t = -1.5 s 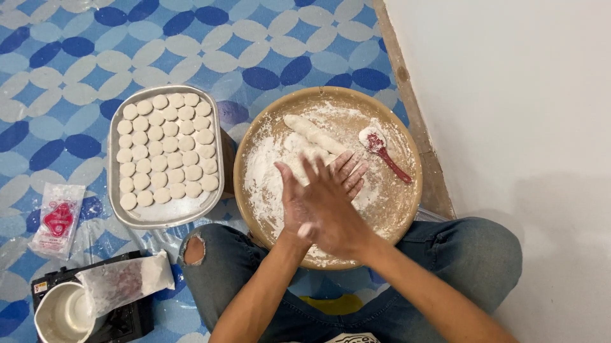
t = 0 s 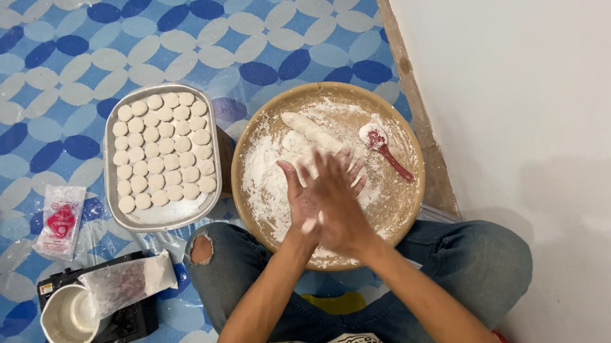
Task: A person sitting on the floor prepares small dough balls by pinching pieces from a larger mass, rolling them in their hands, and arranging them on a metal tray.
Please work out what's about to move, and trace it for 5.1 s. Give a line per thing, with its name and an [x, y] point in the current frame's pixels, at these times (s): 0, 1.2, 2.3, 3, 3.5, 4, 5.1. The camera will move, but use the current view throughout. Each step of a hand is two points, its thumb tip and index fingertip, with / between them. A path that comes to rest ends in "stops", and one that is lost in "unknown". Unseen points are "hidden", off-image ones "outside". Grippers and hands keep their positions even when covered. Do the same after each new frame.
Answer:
small white dough piece: [309, 226] hidden [333, 181] [330, 194] [343, 191] [354, 191] [341, 199]
left hand: [286, 168]/[320, 147] [299, 165]/[363, 156] [280, 160]/[346, 140] [268, 160]/[333, 134] [309, 159]/[358, 164] [357, 178]/[359, 183] [359, 193]/[353, 189]
right hand: [303, 231]/[297, 163] [320, 177]/[327, 118] [327, 181]/[332, 124] [318, 198]/[309, 136] [336, 182]/[347, 143] [405, 150]/[385, 139] [374, 218]/[376, 196]

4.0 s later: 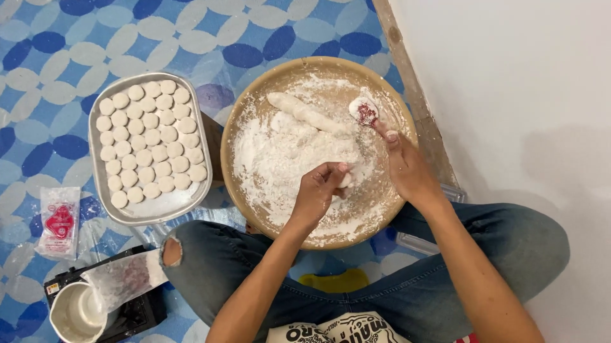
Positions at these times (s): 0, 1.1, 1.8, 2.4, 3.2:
small white dough piece: [345, 180] [332, 189] hidden hidden hidden
left hand: [346, 167]/[350, 171] [349, 181]/[346, 177] [357, 254]/[336, 217] [337, 251]/[315, 221] [312, 233]/[281, 210]
right hand: [392, 134]/[374, 123] [374, 204]/[376, 182] [387, 189]/[380, 173] [369, 185]/[361, 173] [377, 185]/[369, 172]

